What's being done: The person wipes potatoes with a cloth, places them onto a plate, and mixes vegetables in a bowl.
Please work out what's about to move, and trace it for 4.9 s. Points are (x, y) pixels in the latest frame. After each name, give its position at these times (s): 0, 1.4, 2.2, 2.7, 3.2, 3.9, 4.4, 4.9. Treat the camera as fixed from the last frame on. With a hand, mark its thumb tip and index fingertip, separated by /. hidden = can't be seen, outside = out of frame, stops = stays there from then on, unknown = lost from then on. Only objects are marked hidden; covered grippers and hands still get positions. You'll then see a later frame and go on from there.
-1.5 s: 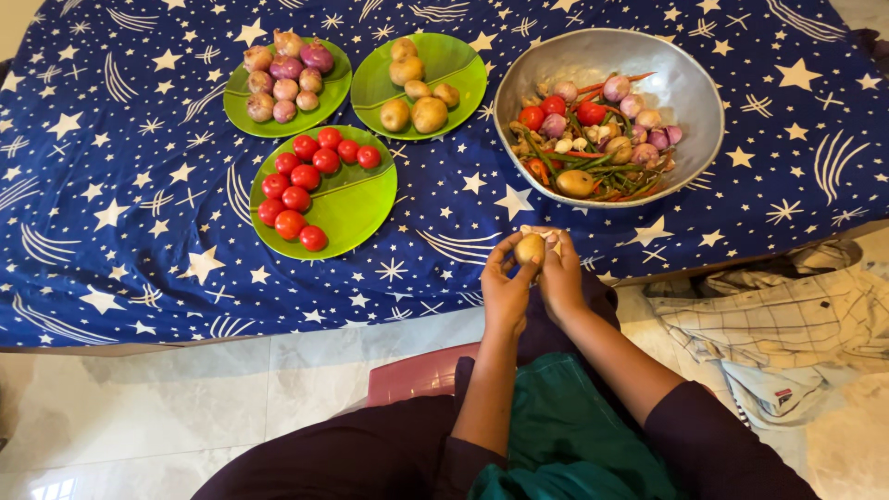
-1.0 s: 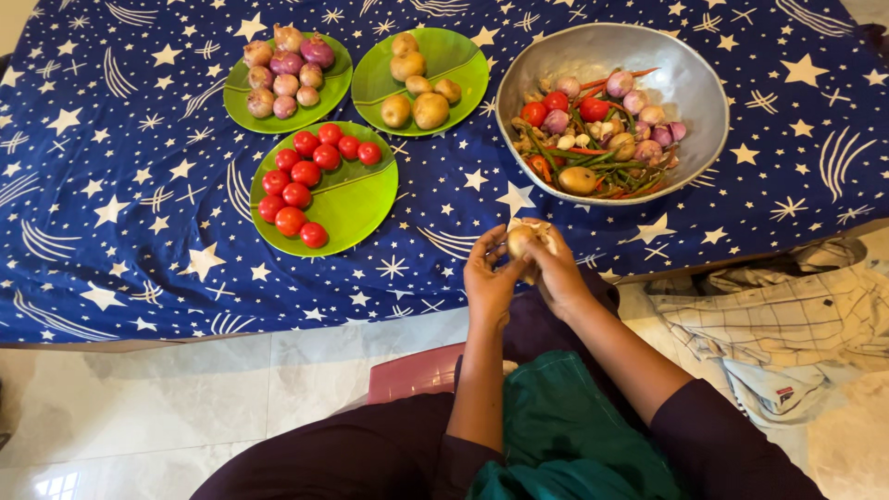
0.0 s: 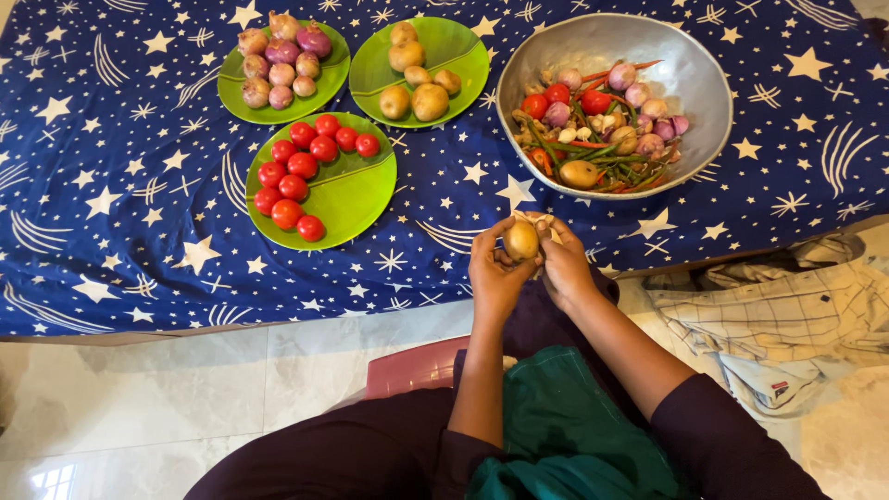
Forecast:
yellow-brown potato: (521, 240) (489, 234) (482, 234) (506, 242) (494, 238) (497, 237) (507, 239) (516, 245)
small beige cloth: (543, 228) (528, 245) (522, 252) (539, 242) (525, 241) (531, 241) (535, 238) (543, 246)
left hand: (541, 261)/(511, 221) (513, 246)/(476, 223) (502, 250)/(469, 223) (525, 261)/(497, 225) (510, 246)/(485, 225) (511, 249)/(490, 223) (521, 254)/(499, 222) (533, 265)/(512, 226)
right hand: (540, 219)/(524, 218) (527, 248)/(513, 230) (525, 261)/(505, 243) (539, 244)/(519, 224) (531, 250)/(512, 223) (533, 245)/(517, 224) (538, 247)/(521, 220) (545, 254)/(527, 228)

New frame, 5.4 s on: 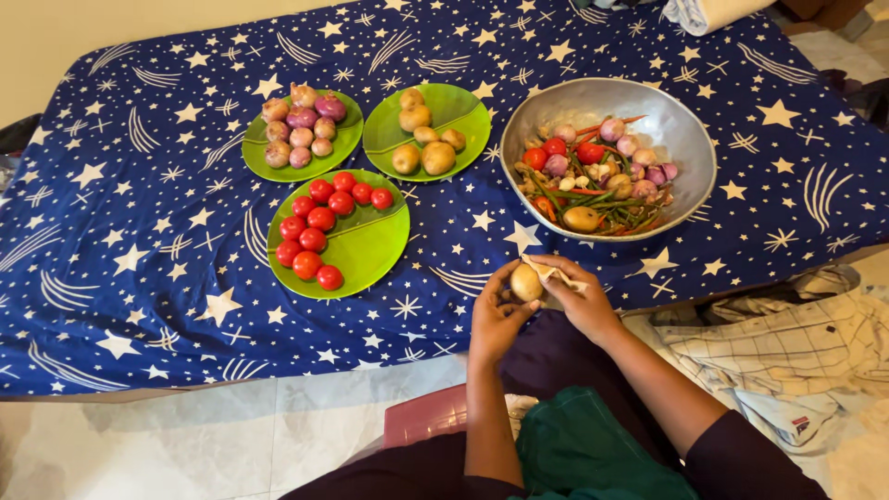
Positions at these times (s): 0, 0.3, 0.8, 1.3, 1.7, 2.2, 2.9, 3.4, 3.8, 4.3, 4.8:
yellow-brown potato: (526, 282) (521, 278) (517, 288) (515, 286) (512, 287) (514, 281) (490, 278) (490, 281) (493, 281) (514, 296) (494, 285)
small beige cloth: (553, 275) (542, 289) (540, 288) (534, 291) (537, 299) (540, 288) (520, 310) (518, 307) (516, 303) (527, 285) (512, 289)
left hand: (539, 304)/(520, 263) (535, 300)/(514, 260) (535, 304)/(517, 266) (536, 303)/(514, 269) (521, 303)/(509, 269) (537, 296)/(512, 261) (498, 294)/(479, 258) (510, 289)/(485, 268) (508, 290)/(487, 267) (524, 303)/(509, 275) (501, 290)/(483, 264)
right hand: (545, 278)/(533, 261) (544, 296)/(528, 270) (539, 294)/(525, 272) (536, 298)/(521, 275) (536, 304)/(519, 281) (532, 287)/(524, 265) (521, 313)/(499, 298) (517, 307)/(500, 291) (515, 300)/(501, 284) (517, 284)/(514, 275) (507, 293)/(493, 274)

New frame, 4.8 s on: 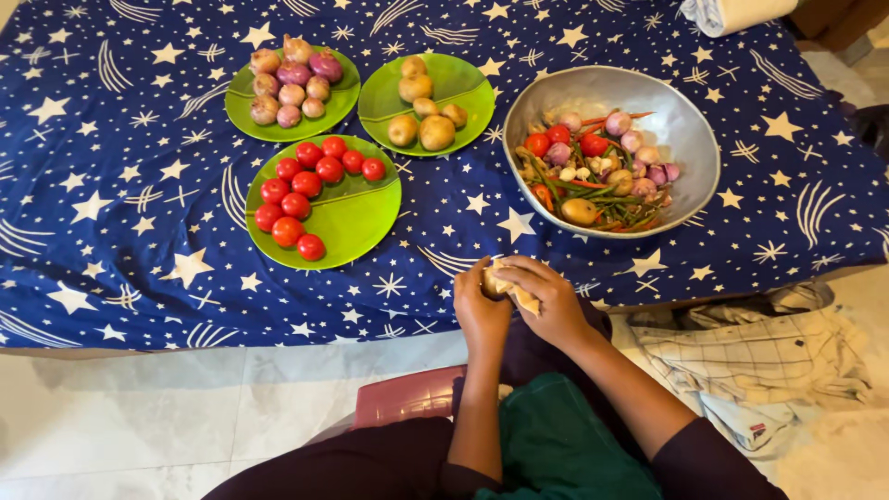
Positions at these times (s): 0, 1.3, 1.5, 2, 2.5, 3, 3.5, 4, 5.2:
yellow-brown potato: (495, 282) (484, 259) (486, 264) (523, 286) (493, 274) (516, 276) (528, 281) (513, 267) (537, 271)
small beige cloth: (515, 289) (526, 287) (529, 289) (543, 279) (519, 296) (530, 279) (539, 267) (527, 270) (545, 288)
left hand: (501, 288)/(486, 259) (494, 268)/(479, 251) (495, 270)/(483, 256) (531, 294)/(520, 277) (497, 274)/(495, 270) (527, 292)/(514, 268) (530, 299)/(514, 270) (517, 278)/(503, 258) (537, 278)/(522, 255)
right hand: (509, 293)/(498, 272) (522, 292)/(510, 266) (525, 291)/(511, 266) (542, 291)/(517, 261) (527, 307)/(506, 259) (521, 295)/(515, 250) (512, 300)/(524, 251) (516, 288)/(522, 242) (556, 248)/(530, 253)

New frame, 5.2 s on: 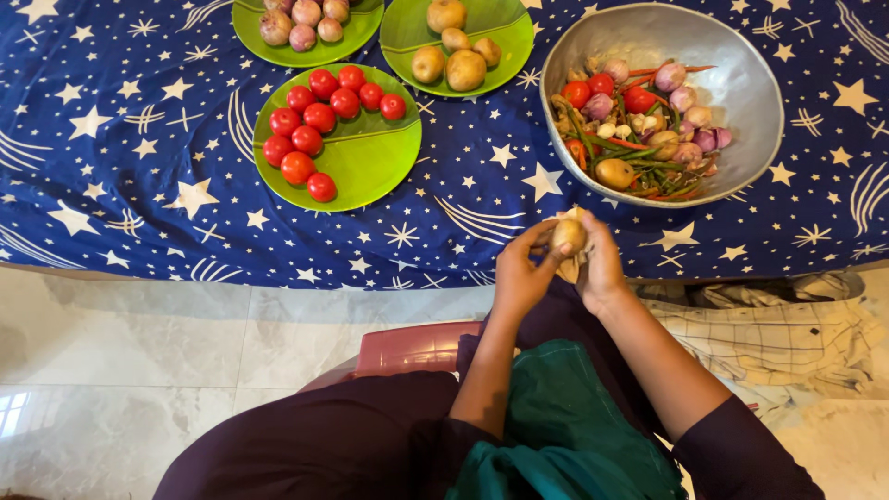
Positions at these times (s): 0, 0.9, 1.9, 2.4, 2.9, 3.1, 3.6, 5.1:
yellow-brown potato: (568, 237) (571, 236) (566, 236) (545, 223) (553, 235) (550, 231) (527, 221) (557, 252)
small beige cloth: (574, 256) (571, 211) (563, 206) (567, 227) (562, 219) (556, 211) (552, 239) (542, 265)
left hand: (569, 245)/(554, 219) (580, 256)/(565, 219) (570, 255)/(554, 216) (553, 247)/(529, 209) (556, 253)/(540, 213) (554, 251)/(535, 212) (530, 239)/(514, 202) (573, 270)/(552, 229)
right hand: (591, 214)/(561, 216) (611, 205)/(564, 204) (598, 207)/(566, 205) (583, 212)/(556, 204) (575, 217)/(551, 205) (571, 215)/(545, 205) (564, 219)/(542, 219) (569, 227)/(545, 236)

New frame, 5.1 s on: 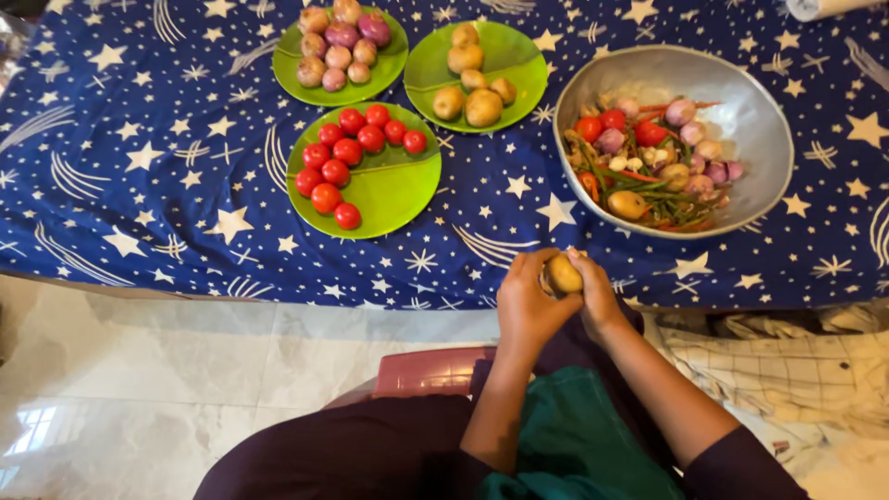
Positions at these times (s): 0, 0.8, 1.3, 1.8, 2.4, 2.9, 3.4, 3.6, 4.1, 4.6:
yellow-brown potato: (563, 274) (548, 256) (547, 264) (563, 255) (557, 260) (551, 262) (563, 249) (558, 253) stops
small beige cloth: (549, 286) (576, 252) (583, 255) (575, 249) (548, 277) (578, 249) (578, 246) (578, 249) (580, 241) (587, 241)
left hand: (576, 290)/(556, 252) (551, 279)/(542, 236) (562, 277)/(549, 238) (560, 285)/(557, 238) (571, 281)/(553, 236) (570, 279)/(548, 234) (563, 282)/(556, 232) (562, 278)/(552, 233) (579, 278)/(561, 232) (575, 271)/(547, 229)
right hand: (575, 250)/(552, 259) (562, 253)/(548, 248) (572, 252)/(564, 245) (562, 253)/(551, 248) (576, 243)/(549, 252) (568, 248)/(558, 244) (560, 251)/(554, 235) (570, 246)/(551, 241) (588, 239)/(564, 241) (577, 241)/(571, 230)

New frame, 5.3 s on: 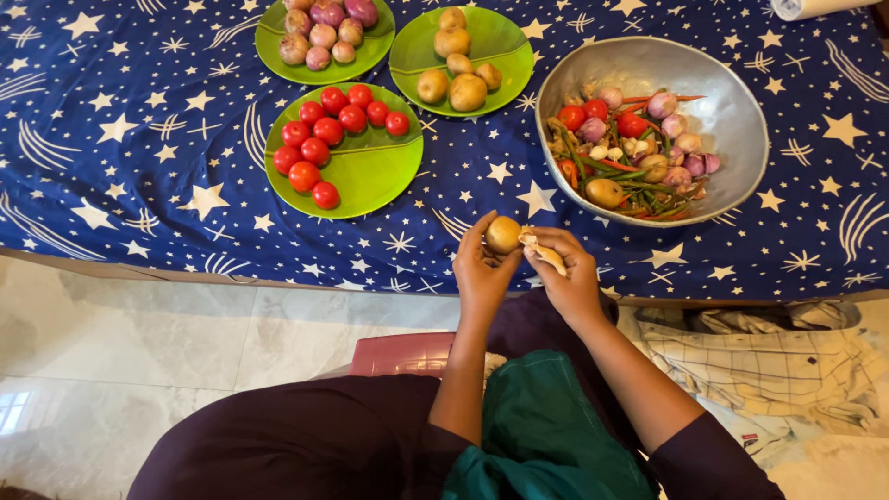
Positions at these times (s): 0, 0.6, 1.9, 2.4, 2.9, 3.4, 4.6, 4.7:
yellow-brown potato: (503, 235) (541, 249) (540, 246) (541, 253) (545, 245) (533, 237) (539, 249) (530, 233)
small beige cloth: (542, 251) (565, 233) (556, 237) (559, 232) (566, 233) (556, 242) (564, 237) (568, 243)
left hand: (518, 249)/(493, 215) (560, 268)/(538, 222) (541, 274)/(535, 221) (545, 276)/(533, 225) (559, 267)/(536, 222) (549, 260)/(519, 216) (559, 266)/(533, 224) (550, 247)/(521, 212)
right hand: (527, 250)/(525, 239) (562, 231)/(543, 233) (565, 229)/(539, 232) (561, 228)/(544, 229) (568, 226)/(549, 225) (558, 228)/(540, 219) (565, 234)/(547, 232) (586, 230)/(568, 227)

